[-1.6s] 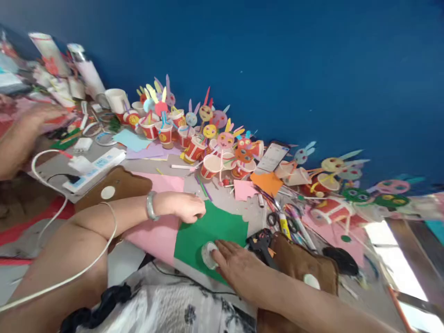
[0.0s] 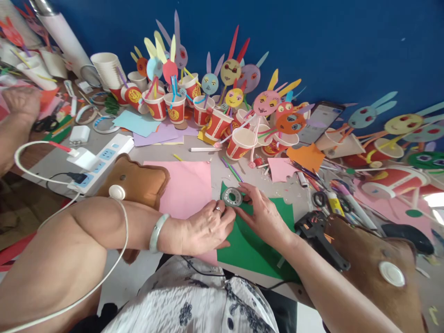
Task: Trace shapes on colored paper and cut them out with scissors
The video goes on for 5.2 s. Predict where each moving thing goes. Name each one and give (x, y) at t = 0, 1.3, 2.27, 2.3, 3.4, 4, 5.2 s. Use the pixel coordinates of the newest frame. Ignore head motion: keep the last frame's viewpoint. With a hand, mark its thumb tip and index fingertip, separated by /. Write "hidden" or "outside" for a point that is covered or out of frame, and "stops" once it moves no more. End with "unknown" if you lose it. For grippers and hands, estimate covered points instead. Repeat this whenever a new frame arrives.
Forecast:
left hand: (230, 241)/(230, 216) (228, 239)/(231, 215) (228, 235)/(233, 213) (228, 236)/(233, 213) (232, 224)/(235, 204) (228, 221)/(235, 207) (224, 219)/(234, 207)
right hand: (237, 205)/(237, 186) (239, 207)/(243, 207) (239, 206)/(245, 209) (239, 206)/(245, 209) (241, 206)/(244, 206) (241, 207)/(240, 205) (240, 207)/(240, 208)

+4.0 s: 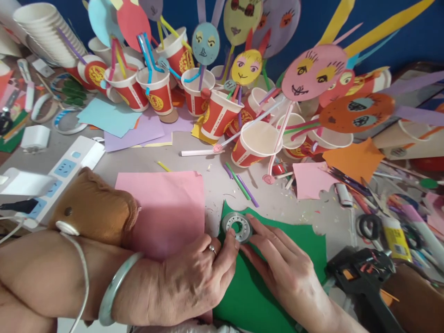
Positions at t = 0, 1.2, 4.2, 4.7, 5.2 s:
right hand: (248, 244)/(246, 242) (246, 242)/(246, 243) (443, 204)/(435, 208) unknown

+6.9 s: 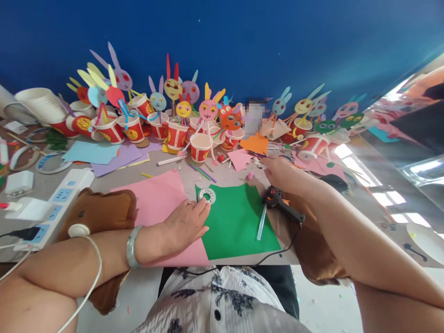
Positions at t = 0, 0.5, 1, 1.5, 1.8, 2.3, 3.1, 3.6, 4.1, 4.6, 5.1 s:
white marker pen: hidden (234, 184) (227, 179) (203, 173) (195, 176) (193, 178) (202, 173) (214, 173) (231, 185) (233, 209) (226, 220)
left hand: (205, 225)/(209, 206) (207, 225)/(209, 206) (207, 225)/(209, 205) (206, 224)/(209, 206) (203, 220)/(207, 204) (202, 221)/(207, 205) (202, 220)/(207, 206) (201, 221)/(208, 206) (205, 225)/(207, 205) (205, 225)/(210, 202) (204, 226)/(210, 195)
right hand: (262, 168)/(255, 166) (234, 189)/(219, 173) (216, 183)/(214, 190) (197, 179)/(198, 180) (189, 180)/(194, 184) (187, 183)/(193, 186) (196, 178)/(199, 180) (206, 176)/(211, 181) (220, 188)/(223, 192) (224, 207)/(225, 208) (219, 219)/(218, 219)

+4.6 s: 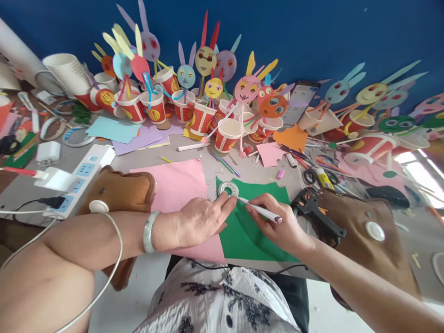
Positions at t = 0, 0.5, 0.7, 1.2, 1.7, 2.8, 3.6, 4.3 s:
small clear tape roll: (228, 191) (228, 191) (228, 191) (229, 191) (230, 192) (230, 192) (254, 183) (249, 191)
white marker pen: (260, 210) (252, 222) (247, 229) (230, 231) (229, 228) (254, 183) (280, 173) (268, 182)
left hand: (224, 222)/(233, 198) (223, 223)/(235, 190) (224, 225)/(234, 189) (220, 223)/(235, 186) (219, 223)/(234, 186) (219, 213)/(232, 187) unknown
right hand: (249, 207)/(251, 208) (243, 219)/(243, 220) (240, 230)/(234, 224) (223, 227)/(223, 222) (222, 229)/(225, 224) (237, 203)/(240, 188) (254, 189)/(264, 175) (252, 198)/(253, 184)

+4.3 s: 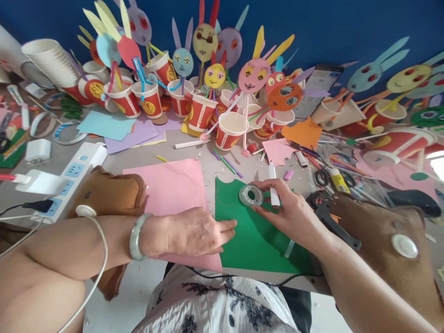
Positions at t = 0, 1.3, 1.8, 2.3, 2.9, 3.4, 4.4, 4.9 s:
left hand: (222, 245)/(229, 236) (224, 245)/(228, 237) (234, 247)/(232, 238) (243, 236)/(242, 235) (246, 231)/(246, 226) (242, 229)/(247, 225) (234, 235)/(249, 222) (232, 239)/(248, 223)

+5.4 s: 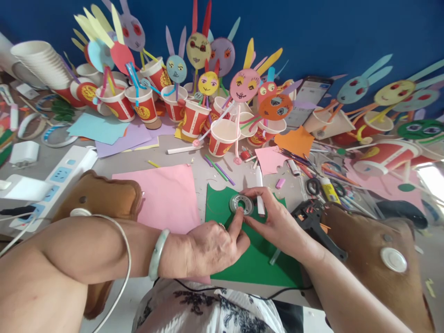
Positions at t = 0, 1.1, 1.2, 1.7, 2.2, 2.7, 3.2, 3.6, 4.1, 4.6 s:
white marker pen: (260, 190) (267, 179) (255, 178) (232, 185) (233, 182) (247, 176) (272, 192) (279, 221) (273, 261) (246, 259)
left hand: (223, 249)/(238, 233) (236, 253)/(235, 232) (238, 256)/(236, 232) (239, 251)/(238, 230) (239, 249)/(237, 231) (239, 250)/(236, 234) (238, 251)/(236, 234) (239, 257)/(239, 231) (238, 255)/(260, 218) (240, 253)/(261, 215)
right hand: (245, 212)/(244, 196) (249, 182)/(244, 182) (241, 184)/(239, 187) (223, 191)/(227, 195) (226, 186)/(230, 192) (239, 178)/(242, 184) (259, 192)/(262, 201) (265, 219)/(262, 217) (257, 246)/(251, 242) (244, 252)/(236, 246)

